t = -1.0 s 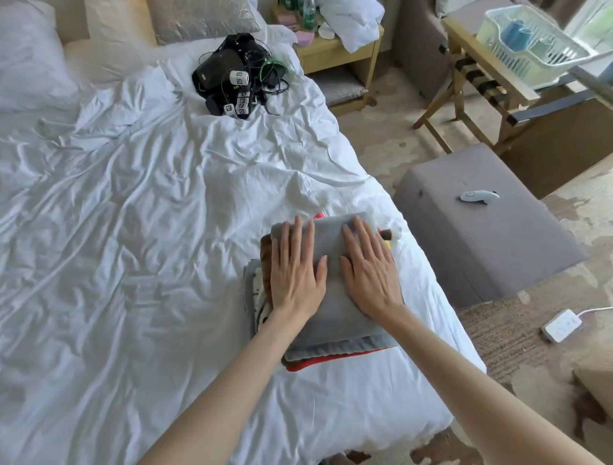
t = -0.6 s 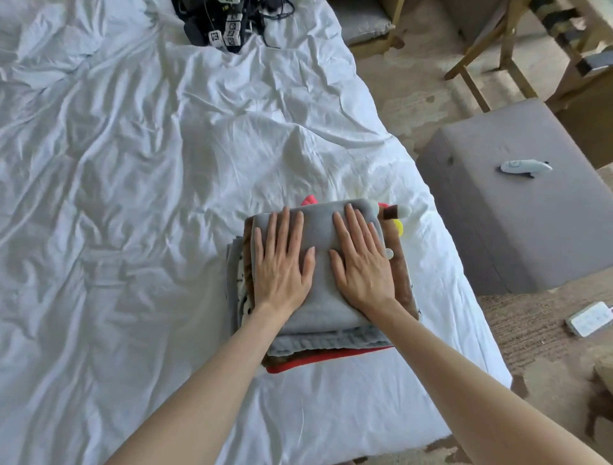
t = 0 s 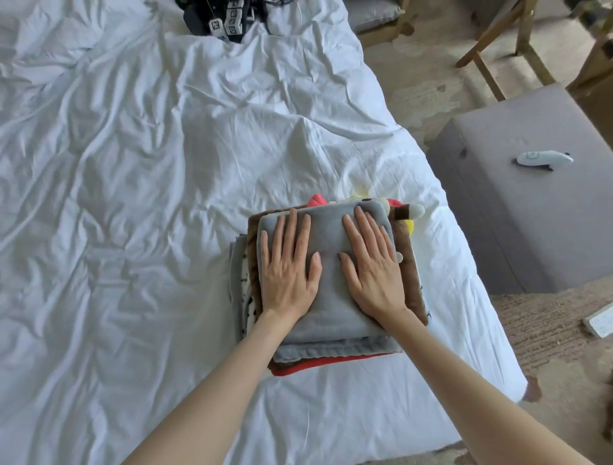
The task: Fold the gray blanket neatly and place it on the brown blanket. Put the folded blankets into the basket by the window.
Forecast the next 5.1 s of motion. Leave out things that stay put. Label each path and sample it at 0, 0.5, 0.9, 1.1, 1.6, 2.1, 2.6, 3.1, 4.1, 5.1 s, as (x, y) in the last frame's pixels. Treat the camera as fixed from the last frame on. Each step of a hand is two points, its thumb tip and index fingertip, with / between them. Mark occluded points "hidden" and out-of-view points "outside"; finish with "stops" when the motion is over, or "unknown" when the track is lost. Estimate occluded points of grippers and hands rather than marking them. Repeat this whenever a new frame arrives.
stack of folded blankets: (330, 281) (330, 281) (331, 281) (331, 275) (344, 235) outside hidden hidden hidden outside
left hand: (314, 251)/(303, 218) (244, 263)/(214, 261) (261, 277)/(263, 276) (259, 276)/(273, 282) (238, 226)/(239, 251) outside/(473, 115) unknown
right hand: (345, 251)/(350, 216) (409, 256)/(421, 253) (394, 263)/(379, 277) (397, 263)/(384, 280) (498, 236)/(438, 234) unknown

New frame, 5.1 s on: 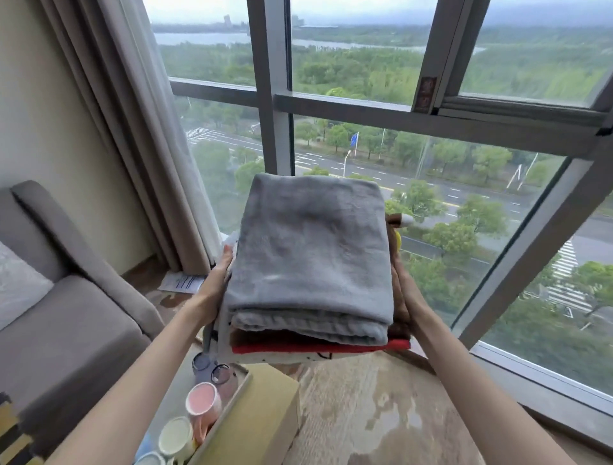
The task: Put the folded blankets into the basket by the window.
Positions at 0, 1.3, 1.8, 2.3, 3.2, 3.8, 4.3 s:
stack of folded blankets: (312, 262) (279, 196) (278, 262) (279, 275) (277, 286) stops
left hand: (238, 241)/(265, 255) (250, 189)/(256, 196) (256, 238)/(258, 248) (262, 254)/(267, 258) (275, 282)/(267, 274) (281, 275)/(284, 267) (286, 290)/(290, 285)
right hand: (391, 248)/(363, 262) (313, 196)/(305, 206) unknown

